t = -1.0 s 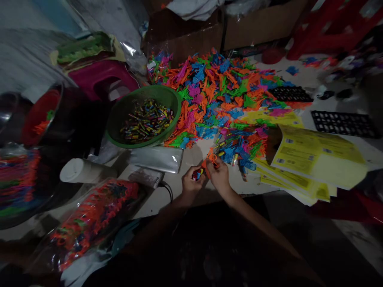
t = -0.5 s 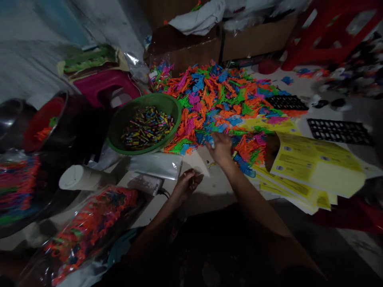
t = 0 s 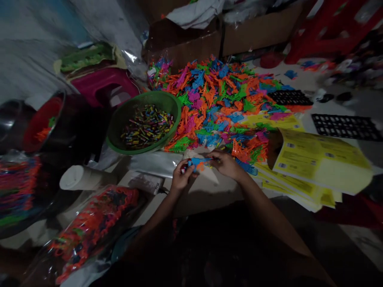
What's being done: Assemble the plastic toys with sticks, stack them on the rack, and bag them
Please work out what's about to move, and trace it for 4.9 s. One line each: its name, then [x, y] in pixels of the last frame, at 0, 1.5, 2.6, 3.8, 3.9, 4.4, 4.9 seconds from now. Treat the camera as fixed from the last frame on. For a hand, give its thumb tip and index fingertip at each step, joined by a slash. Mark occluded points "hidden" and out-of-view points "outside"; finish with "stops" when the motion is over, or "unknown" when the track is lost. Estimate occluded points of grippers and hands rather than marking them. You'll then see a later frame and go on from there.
handful of small sticks: [185, 168] [199, 178] [172, 168] [204, 180] [204, 180] [197, 160] [196, 168]
blue toy gun: [199, 163] [227, 160] hidden hidden hidden hidden hidden
blue toy gun: hidden hidden [199, 188] [219, 178] [219, 178] [226, 163] hidden
left hand: [194, 165]/[189, 160] [209, 176]/[204, 166] [177, 166]/[172, 162] [215, 180]/[211, 174] [215, 181]/[212, 175] [203, 161]/[201, 153] [188, 153]/[187, 153]
right hand: [208, 158]/[205, 156] [232, 147]/[237, 148] [194, 184]/[195, 173] [219, 171]/[220, 169] [219, 171]/[220, 169] [239, 154]/[249, 149] [224, 171]/[221, 164]

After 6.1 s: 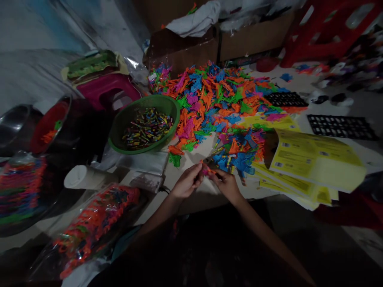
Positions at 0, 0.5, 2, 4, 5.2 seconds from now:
black plastic rack: hidden hidden hidden [201, 188] [224, 207]
yellow label sheet: [316, 159] [316, 159] [316, 159] [292, 153] [236, 190]
pink toy gun: [206, 171] [217, 169] hidden hidden hidden
left hand: [202, 165]/[206, 169] [211, 173]/[210, 170] unknown
right hand: [210, 174]/[209, 171] [217, 167]/[217, 170] [194, 184]/[191, 183] [347, 147]/[350, 140] [318, 264]/[303, 239]

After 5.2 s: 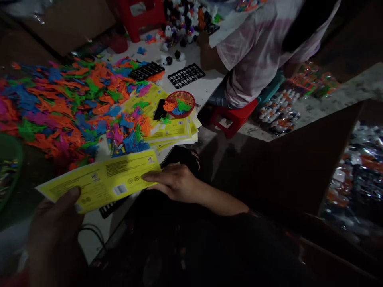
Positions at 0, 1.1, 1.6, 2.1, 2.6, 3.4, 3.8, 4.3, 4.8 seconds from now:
black plastic rack: [111, 207] [111, 207] [105, 192] [98, 202] [109, 202] [113, 199] [116, 196] [118, 195] [127, 185]
yellow label sheet: [102, 182] [134, 114] [140, 109] stops
single yellow label: hidden [183, 178] [177, 150] [135, 163] [130, 188] [132, 188] [132, 187] [132, 187] [132, 184]
left hand: [82, 186]/[79, 184] [77, 112]/[85, 115] [127, 188]/[115, 170] [112, 198]/[118, 196] [127, 205]/[119, 194] [130, 205]/[122, 193] [129, 205]/[121, 192] [129, 204]/[121, 192] [125, 206]/[121, 193]
right hand: [150, 189]/[142, 179] [200, 161]/[198, 161] [184, 137]/[186, 132] [127, 147]/[135, 144] [124, 175]/[129, 173] [126, 175]/[130, 174] [130, 173]/[133, 171] [131, 169]/[132, 161] [141, 207]/[130, 210]

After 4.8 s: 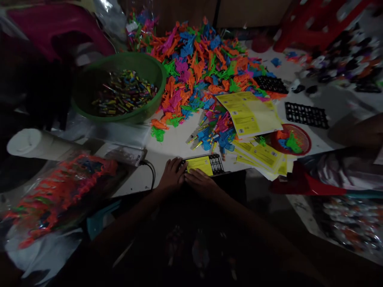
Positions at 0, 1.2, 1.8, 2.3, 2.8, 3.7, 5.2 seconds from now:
black plastic rack: [202, 166] [182, 178] [177, 166] [181, 164] stops
blue toy gun with stick: hidden hidden hidden [208, 144] [196, 162] [184, 136] [181, 139]
left hand: [182, 175]/[187, 164] [168, 161]/[173, 163] [183, 173]/[179, 158] [199, 148]/[198, 146] [184, 165]/[185, 163] [175, 144]/[173, 142] [176, 149]/[175, 147]
right hand: [193, 187]/[185, 182] [262, 132]/[258, 127] [212, 136]/[215, 143] [229, 144]/[228, 148] unknown

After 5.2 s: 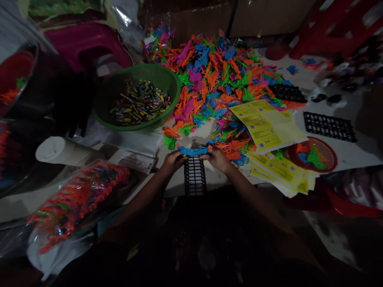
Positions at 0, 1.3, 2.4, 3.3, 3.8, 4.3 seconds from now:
black plastic rack: [195, 175] [195, 175] [195, 175] [195, 175] [195, 175] [202, 179]
pink toy gun with stick: hidden [237, 163] [190, 158] [191, 154] [200, 162] [222, 162]
left hand: [187, 158]/[186, 155] [218, 163]/[219, 163] [181, 159]/[180, 158] [184, 157]/[182, 160] [191, 164]/[188, 167] [192, 174]/[190, 166]
right hand: [201, 154]/[202, 157] [255, 157]/[255, 158] [201, 159]/[201, 158] [199, 158]/[200, 156] [205, 163]/[206, 162] unknown

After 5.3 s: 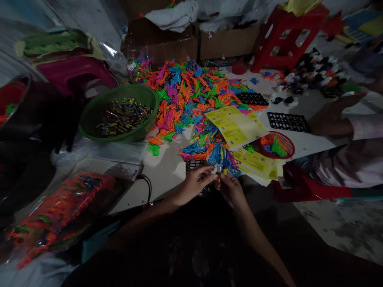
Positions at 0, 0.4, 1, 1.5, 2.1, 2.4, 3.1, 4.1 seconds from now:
pink toy gun with stick: [224, 163] [225, 169] [190, 182] [187, 164] [190, 157] stops
blue toy gun with stick: [218, 162] [213, 162] [232, 157] [209, 164] [198, 162] [197, 161] [196, 160] [193, 161]
left hand: [215, 176]/[216, 168] [219, 178]/[214, 169] [196, 178]/[194, 172] [187, 166]/[183, 165] [185, 164]/[182, 166] stops
right hand: [220, 174]/[218, 179] [218, 180]/[216, 177] [222, 173]/[222, 170] [207, 167]/[204, 165] [203, 166]/[202, 165] [203, 165]/[201, 163] [199, 161]/[203, 163] [197, 163]/[199, 166]

